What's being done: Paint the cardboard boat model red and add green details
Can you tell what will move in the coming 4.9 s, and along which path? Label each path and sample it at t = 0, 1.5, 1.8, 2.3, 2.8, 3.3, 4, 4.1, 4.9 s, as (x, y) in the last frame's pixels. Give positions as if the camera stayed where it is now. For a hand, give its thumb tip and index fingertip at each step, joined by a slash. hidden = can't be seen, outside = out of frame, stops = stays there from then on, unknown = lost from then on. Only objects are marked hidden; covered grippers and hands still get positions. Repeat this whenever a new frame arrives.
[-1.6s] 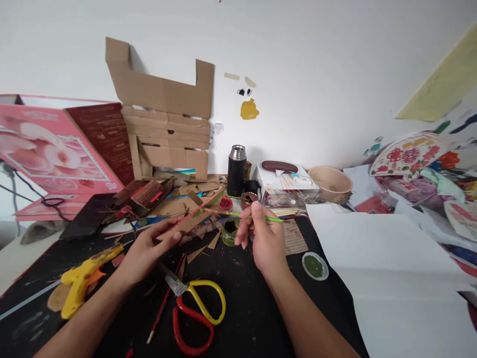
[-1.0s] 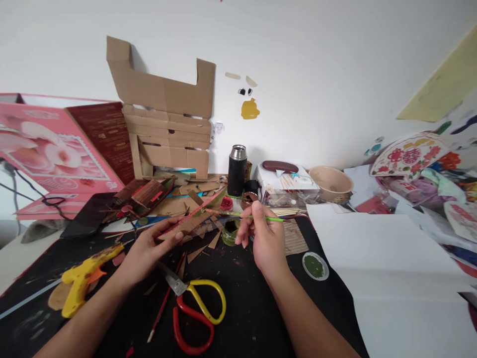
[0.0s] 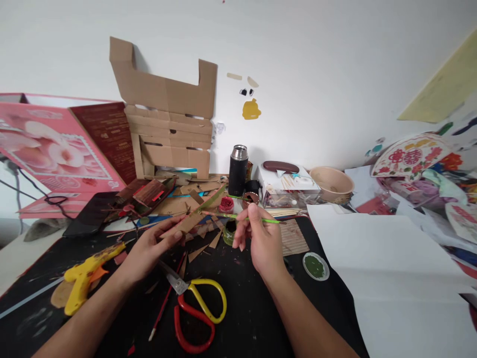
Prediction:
green-handled paintbrush: (240, 217) (233, 222) (237, 220) (233, 222) (231, 223) (232, 222) (232, 223) (237, 220) (262, 209)
right hand: (252, 201)/(237, 220) (244, 205)/(231, 225) (251, 201)/(235, 221) (249, 203)/(233, 222) (246, 204)/(232, 223) (247, 203)/(233, 223) (244, 205)/(231, 225) (250, 202)/(235, 222) (277, 191)/(260, 208)

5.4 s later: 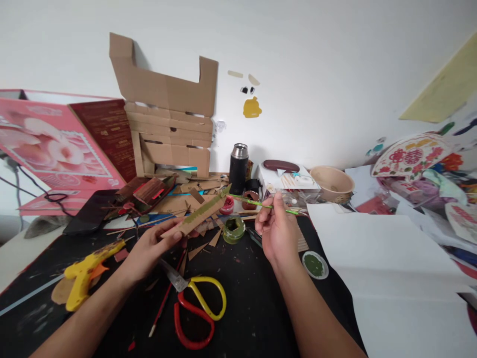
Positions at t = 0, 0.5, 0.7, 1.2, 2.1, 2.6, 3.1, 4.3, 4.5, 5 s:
green-handled paintbrush: (263, 205) (265, 205) (263, 205) (265, 205) (241, 217) (234, 219) (232, 220) (229, 222) (235, 219) (239, 217)
left hand: (185, 229)/(193, 221) (184, 229)/(192, 222) (184, 229)/(193, 223) (184, 230)/(191, 223) (185, 226)/(194, 230) (186, 227)/(198, 224) (189, 229)/(200, 224) (192, 232)/(204, 229) (192, 232)/(202, 223) (192, 232)/(200, 219)
right hand: (281, 187)/(265, 205) (284, 188)/(268, 204) (279, 189)/(264, 205) (283, 189)/(267, 204) (261, 198)/(242, 218) (253, 201)/(236, 222) (247, 202)/(234, 221) (246, 203)/(231, 222) (249, 201)/(235, 220) (252, 200)/(239, 218)

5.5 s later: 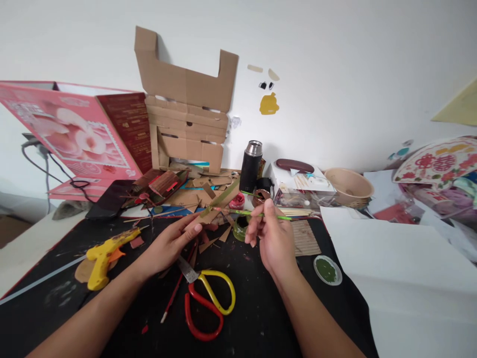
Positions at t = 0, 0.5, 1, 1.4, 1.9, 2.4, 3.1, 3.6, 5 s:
red and green cardboard boat: (220, 203) (221, 204) (221, 204) (220, 203) (217, 203) (218, 203) (213, 202) (211, 200) (226, 215)
green-handled paintbrush: (253, 214) (240, 221) (245, 218) (248, 215) (261, 210) (249, 216) (249, 215) (248, 215) (254, 225)
left hand: (204, 224)/(213, 220) (205, 226)/(211, 216) (205, 223)/(211, 217) (203, 221)/(208, 221) (204, 220)/(209, 227) (204, 221)/(210, 220) (203, 220)/(205, 203) (202, 219)/(204, 202) (205, 240)/(215, 215)
right hand: (267, 198)/(250, 216) (257, 202)/(241, 222) (262, 200)/(245, 219) (266, 198)/(250, 216) (277, 194)/(261, 211) (267, 197)/(250, 216) (265, 198)/(249, 217) (264, 199)/(248, 217) (239, 213)/(231, 212)

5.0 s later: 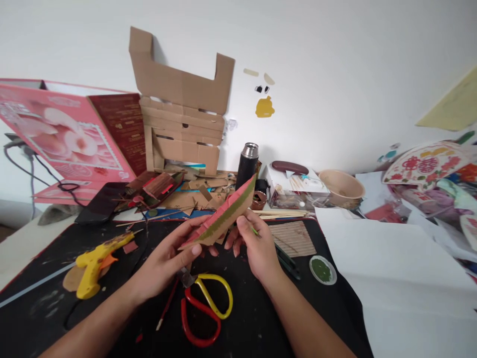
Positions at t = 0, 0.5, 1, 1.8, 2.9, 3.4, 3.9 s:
red and green cardboard boat: (224, 218) (225, 218) (217, 227) (213, 230) (166, 213) (170, 214) (172, 215)
green-handled paintbrush: (251, 228) (249, 228) (247, 233) (245, 233) (242, 226) (257, 218) (259, 220)
left hand: (202, 243)/(212, 218) (187, 235)/(212, 220) (198, 232)/(211, 248) (198, 238)/(210, 241) (182, 215)/(185, 208) (156, 227)/(172, 196) (158, 220)/(181, 198)
right hand: (237, 215)/(228, 215) (235, 217)/(225, 218) (233, 222)/(222, 230) (230, 224)/(217, 228) (239, 216)/(224, 224) (259, 206)/(239, 220) (266, 207)/(244, 220)

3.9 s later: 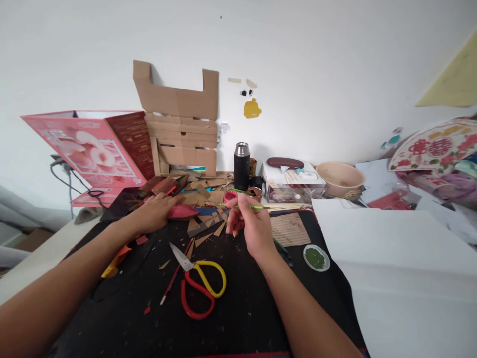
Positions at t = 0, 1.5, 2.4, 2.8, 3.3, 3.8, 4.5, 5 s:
red and green cardboard boat: (176, 212) (214, 218) (206, 227) (202, 231) (199, 233) (192, 227) (176, 211) (177, 211)
green-handled paintbrush: (238, 206) (244, 211) (243, 215) (237, 215) (233, 216) (228, 209) (221, 219) (213, 223)
left hand: (164, 216)/(184, 197) (205, 217)/(214, 198) (203, 213)/(222, 230) (202, 219)/(219, 238) (201, 221)/(216, 236) (192, 214)/(205, 225) (172, 208)/(185, 199) (174, 210)/(189, 200)
right hand: (240, 192)/(228, 208) (227, 199)/(220, 205) (227, 201)/(224, 219) (220, 206)/(216, 221) (217, 207)/(212, 221) (226, 199)/(220, 212) (229, 200)/(216, 222) (217, 207)/(207, 228)

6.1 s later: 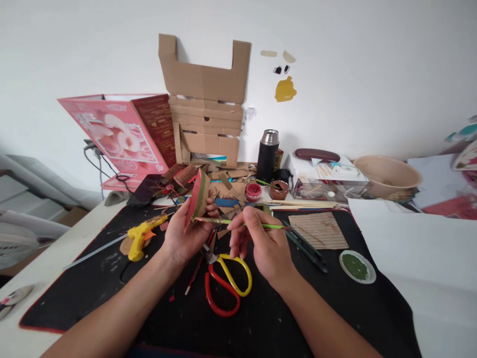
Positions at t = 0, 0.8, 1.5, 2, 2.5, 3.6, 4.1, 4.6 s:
green-handled paintbrush: (238, 223) (238, 224) (233, 229) (229, 233) (233, 227) stops
right hand: (245, 207)/(230, 232) (245, 207)/(229, 232) (239, 210)/(226, 237) (236, 212)/(223, 242) (241, 207)/(227, 234) (245, 203)/(231, 229) (242, 206)/(229, 232) (246, 204)/(232, 232)

